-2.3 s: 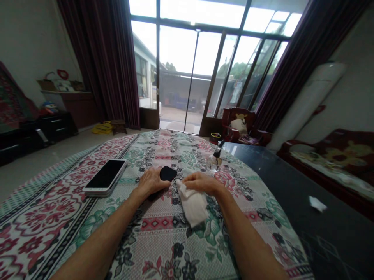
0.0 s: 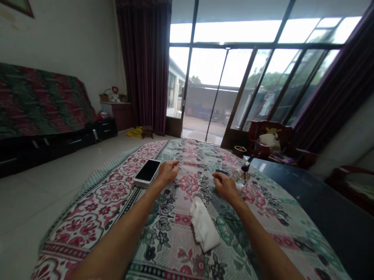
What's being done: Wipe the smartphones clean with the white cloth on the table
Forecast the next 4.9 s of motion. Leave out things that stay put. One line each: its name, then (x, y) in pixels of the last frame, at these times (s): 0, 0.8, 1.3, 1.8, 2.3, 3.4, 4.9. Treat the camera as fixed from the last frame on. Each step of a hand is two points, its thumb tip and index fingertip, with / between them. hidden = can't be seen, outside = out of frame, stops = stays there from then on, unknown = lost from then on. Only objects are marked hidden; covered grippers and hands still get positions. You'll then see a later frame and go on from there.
white cloth: (203, 224) (203, 224) (203, 224) (203, 224) (206, 228) (200, 199) (197, 196)
white smartphone with black screen: (148, 170) (148, 168) (174, 175) (197, 181) stops
left hand: (176, 168)/(180, 163) (152, 175)/(146, 170) (175, 183)/(172, 175) (200, 188)/(195, 181) (189, 179)/(191, 177) (191, 195)/(195, 181) (191, 198)/(191, 181)
right hand: (216, 179)/(211, 175) (153, 171)/(150, 176) (180, 176)/(179, 178) (209, 186)/(206, 188) (201, 213)/(198, 206) (202, 196)/(196, 191) (197, 187)/(189, 185)

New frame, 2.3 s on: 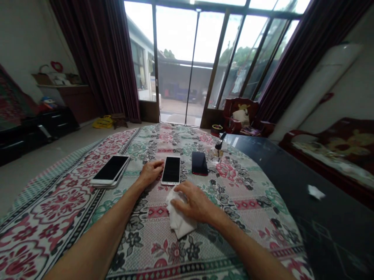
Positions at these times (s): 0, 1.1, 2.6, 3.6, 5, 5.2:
white cloth: (180, 215) (174, 186) (172, 183) hidden hidden hidden
left hand: (163, 167)/(166, 164) (167, 184)/(170, 168) (167, 186)/(167, 169) (166, 184)/(165, 172) (163, 184)/(165, 173) (161, 183)/(166, 172)
right hand: (175, 201)/(172, 194) (176, 183)/(170, 178) (172, 174)/(164, 173) (173, 163)/(165, 163) (172, 166)/(164, 167) (172, 172)/(164, 173)

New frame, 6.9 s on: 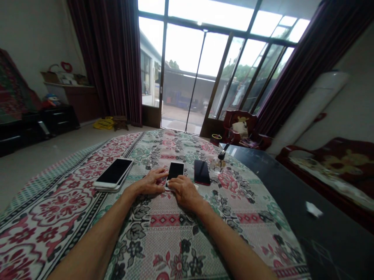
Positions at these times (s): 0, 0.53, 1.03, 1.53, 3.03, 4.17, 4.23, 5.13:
white cloth: (169, 184) (182, 180) (196, 185) (175, 179) (195, 182) hidden hidden (191, 172)
right hand: (172, 189)/(167, 190) (186, 184)/(179, 184) (175, 190)/(169, 193) (179, 184)/(172, 183) (175, 183)/(169, 185) (173, 178)/(167, 180) (171, 181)/(166, 184) (175, 175)/(168, 176)

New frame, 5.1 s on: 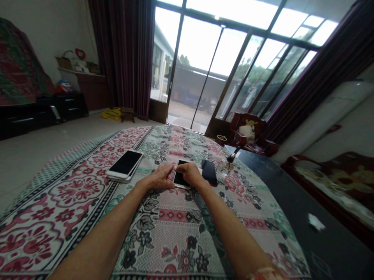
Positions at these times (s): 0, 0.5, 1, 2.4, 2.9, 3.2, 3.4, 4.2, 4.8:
white cloth: (200, 171) (202, 178) hidden (209, 183) (211, 186) (210, 173) (208, 169) (204, 168) (201, 168)
right hand: (183, 172)/(176, 173) (183, 179)/(176, 181) (183, 164)/(177, 163) (190, 178)/(185, 176) (191, 187)/(187, 188) (195, 172)/(190, 172) (194, 168)/(189, 169) unknown

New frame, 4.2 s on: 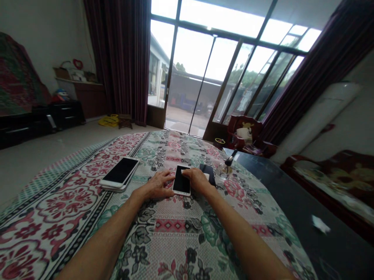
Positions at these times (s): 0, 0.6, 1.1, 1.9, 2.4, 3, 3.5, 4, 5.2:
white cloth: (202, 174) (199, 174) (199, 176) (199, 181) (199, 183) (191, 187) (184, 189) (184, 189) (210, 192)

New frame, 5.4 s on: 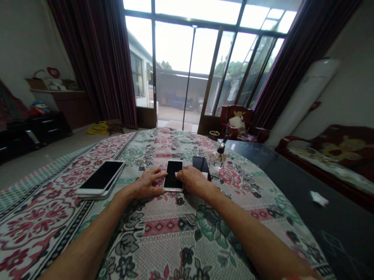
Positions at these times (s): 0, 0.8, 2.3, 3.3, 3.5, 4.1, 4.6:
white cloth: (204, 176) (199, 168) (173, 177) (198, 177) (199, 176) (195, 175) (194, 174)
right hand: (184, 179)/(181, 182) (182, 169)/(177, 171) (183, 184)/(176, 187) (177, 180)/(170, 179) (180, 176)/(172, 173) (174, 178)/(167, 175) (174, 179)/(167, 178)

